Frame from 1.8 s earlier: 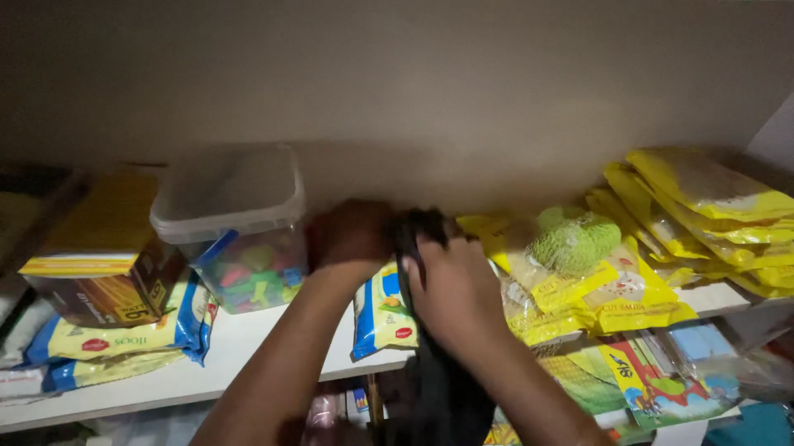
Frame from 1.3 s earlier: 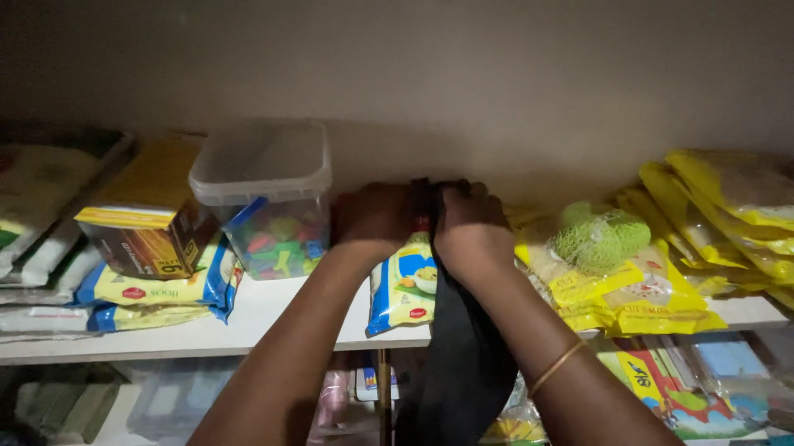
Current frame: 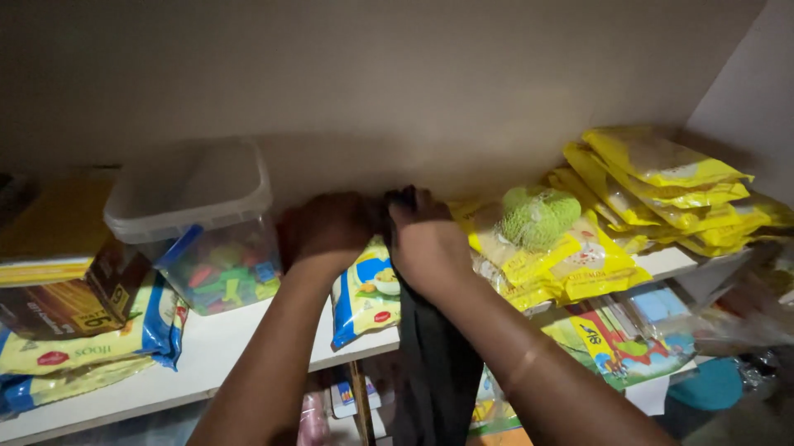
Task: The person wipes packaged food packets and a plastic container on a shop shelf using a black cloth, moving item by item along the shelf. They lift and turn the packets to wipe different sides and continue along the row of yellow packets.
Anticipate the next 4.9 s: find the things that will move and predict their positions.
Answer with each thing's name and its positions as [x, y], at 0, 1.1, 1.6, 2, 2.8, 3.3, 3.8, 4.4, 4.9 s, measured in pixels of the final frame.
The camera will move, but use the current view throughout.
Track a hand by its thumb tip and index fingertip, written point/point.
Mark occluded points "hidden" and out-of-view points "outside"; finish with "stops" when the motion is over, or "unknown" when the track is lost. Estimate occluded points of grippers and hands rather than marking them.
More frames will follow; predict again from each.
black cloth: [434, 341] [426, 334] [415, 337] [385, 258] [408, 326] [376, 267] [414, 329] [419, 319] [433, 344]
yellow and blue Gunjan sooji packet: [375, 285] [369, 280] [369, 277] [364, 280] [367, 270] [360, 282] [374, 267] [382, 267] [383, 267]
left hand: [366, 220]/[360, 221] [374, 214]/[364, 217] [376, 207]/[362, 212] [365, 219]/[355, 219] [376, 214]/[377, 202] [377, 212]/[371, 214] [389, 201]/[389, 203] [397, 213]/[383, 207] [391, 200]/[388, 205]
right hand: [402, 237]/[398, 225] [392, 231]/[385, 208] [393, 246]/[388, 219] [383, 268]/[381, 231] [389, 232]/[399, 220] [378, 285]/[385, 235] [398, 231]/[404, 193] [408, 220]/[409, 192] [412, 236]/[417, 210]

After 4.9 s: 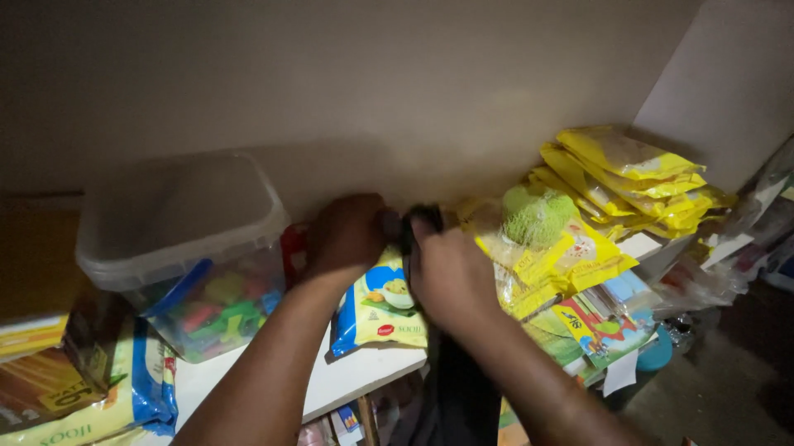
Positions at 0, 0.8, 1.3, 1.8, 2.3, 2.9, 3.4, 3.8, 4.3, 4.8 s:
black cloth: [457, 365] [450, 351] [455, 348] [407, 330] [379, 341] [422, 361] [407, 355] [420, 342] [435, 351] [438, 339]
yellow and blue Gunjan sooji packet: [385, 289] [383, 286] [387, 283] [375, 286] [364, 291] [387, 284] [380, 287] [389, 280] stops
right hand: [418, 252]/[417, 224] [412, 235]/[417, 214] [414, 230]/[415, 207] [416, 329]/[398, 277] [395, 348]/[376, 298] [437, 347]/[419, 289] [423, 348]/[407, 280] [422, 332]/[414, 267] [431, 333]/[423, 267] [441, 346]/[429, 273]

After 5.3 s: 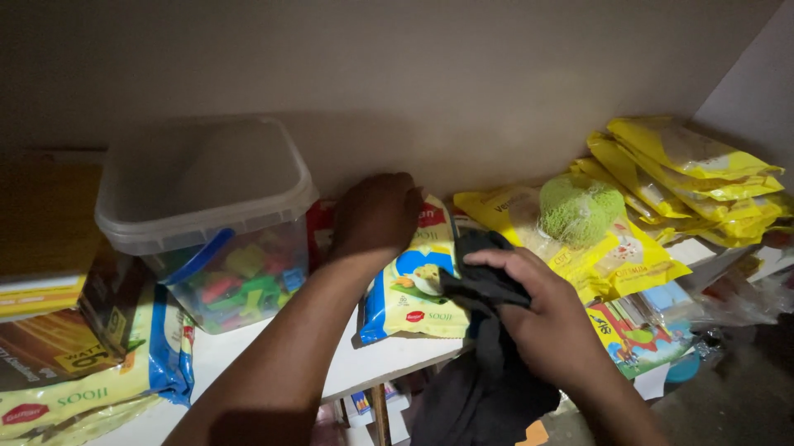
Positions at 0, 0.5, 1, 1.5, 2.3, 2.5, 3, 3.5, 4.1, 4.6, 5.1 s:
black cloth: [490, 341] [482, 341] [482, 337] [482, 343] [479, 349] [480, 348] [481, 350] [482, 350] [484, 349] [484, 348] [472, 363]
yellow and blue Gunjan sooji packet: [417, 269] [416, 272] [414, 271] [409, 272] [410, 272] [411, 272] [412, 271] [413, 271] [412, 272] [412, 271] [400, 278]
left hand: [422, 187]/[409, 204] [420, 206]/[415, 203] [432, 214]/[420, 205] [433, 219]/[418, 208] [420, 197]/[414, 203] [425, 204]/[414, 201] [417, 199]/[412, 200] [427, 208]/[416, 205] [422, 202]/[414, 200] [415, 195]/[413, 200] [420, 199]/[405, 203]
right hand: [498, 312]/[473, 260] [464, 231]/[446, 184] [457, 223]/[445, 180] [455, 229]/[443, 186] [457, 229]/[447, 187] [458, 230]/[446, 188] [458, 227]/[449, 188] [457, 228]/[448, 186] [456, 226]/[446, 185] [455, 227]/[447, 188] [444, 278]/[435, 221]

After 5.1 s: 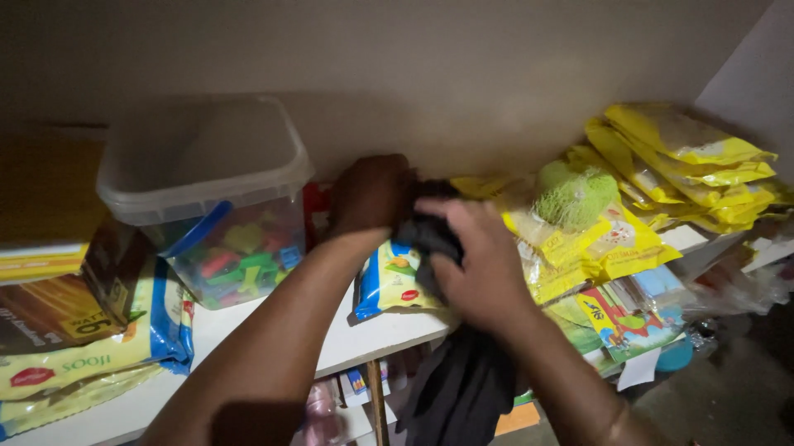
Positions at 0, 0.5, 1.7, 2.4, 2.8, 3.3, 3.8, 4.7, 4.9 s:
black cloth: [465, 337] [470, 331] [462, 310] [455, 308] [419, 291] [457, 327] [454, 329] [428, 299] [402, 297]
right hand: [440, 256]/[431, 200] [445, 241]/[441, 194] [427, 188]/[430, 160] [422, 174]/[428, 155] [428, 298]/[420, 232] [425, 237]/[427, 190] [424, 229]/[433, 182] [438, 248]/[439, 199] [415, 277]/[405, 214]

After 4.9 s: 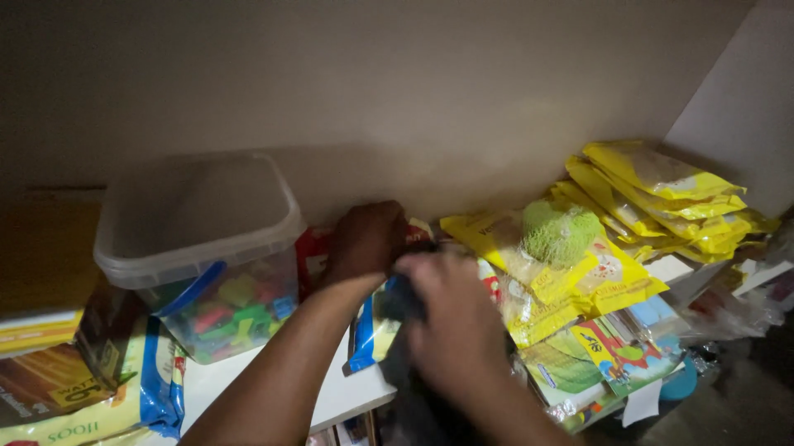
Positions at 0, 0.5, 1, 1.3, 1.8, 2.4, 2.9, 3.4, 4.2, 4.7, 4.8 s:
black cloth: [403, 347] [427, 348] [434, 348] [375, 364] [384, 364] [432, 345] [437, 333] [454, 332] [480, 305] [472, 305] [461, 323]
yellow and blue Gunjan sooji packet: [381, 300] [390, 299] [389, 297] [410, 274] [410, 273] [379, 303] [386, 304] [399, 305] [412, 277] [391, 293] [387, 296]
left hand: [405, 225]/[394, 228] [399, 219]/[396, 225] [402, 219]/[394, 227] [399, 221]/[394, 224] [401, 219]/[397, 224] [396, 225]/[388, 230] [401, 223]/[400, 212] [411, 219]/[410, 219] [458, 332]/[425, 272] [458, 340]/[426, 324] [454, 339]/[425, 325]
right hand: [415, 325]/[402, 262] [432, 299]/[432, 249] [436, 290]/[436, 245] [394, 382]/[370, 325] [397, 372]/[369, 321] [441, 294]/[440, 248] [443, 290]/[442, 249] [462, 283]/[468, 236] [491, 270]/[510, 232] [426, 225]/[425, 171] [379, 253]/[377, 206]

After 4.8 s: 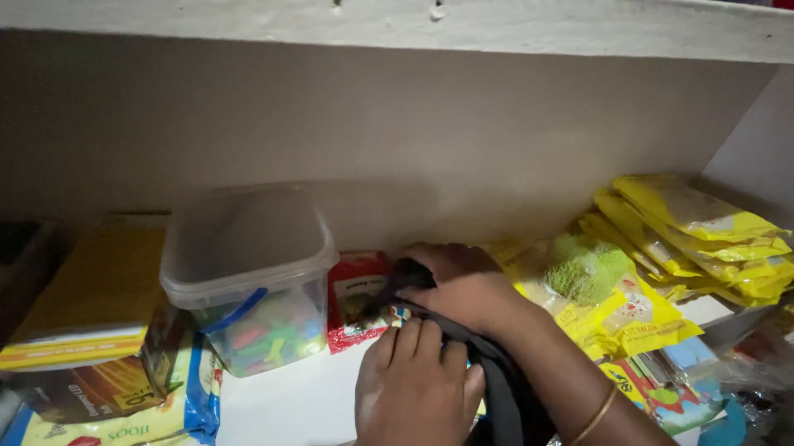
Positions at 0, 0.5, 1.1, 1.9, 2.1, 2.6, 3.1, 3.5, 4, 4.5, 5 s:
black cloth: [486, 357] [497, 321] [449, 341] [504, 374] [499, 373] [508, 395] [513, 404] [483, 416] [496, 416] [505, 402] outside
yellow and blue Gunjan sooji packet: [416, 325] [428, 328] [410, 355] [430, 345] [425, 340] [435, 363] [428, 358] [435, 375] [447, 376] [456, 384] [450, 339]
left hand: [479, 372]/[451, 356] [478, 380]/[453, 339] [474, 393]/[445, 384] [506, 402]/[449, 318] [473, 420]/[450, 360] [462, 441]/[451, 397] outside/[448, 403] [436, 406]/[414, 373] [451, 360]/[398, 326] [439, 363]/[416, 322] [425, 327]/[392, 287]
right hand: [410, 282]/[410, 237] [469, 229]/[483, 206] [395, 289]/[404, 255] [393, 278]/[408, 259] [415, 245]/[434, 229] [425, 305]/[423, 264] [449, 294]/[450, 257] [450, 342]/[453, 302] [488, 321]/[503, 284] [501, 315]/[516, 283] [480, 298]/[444, 303]

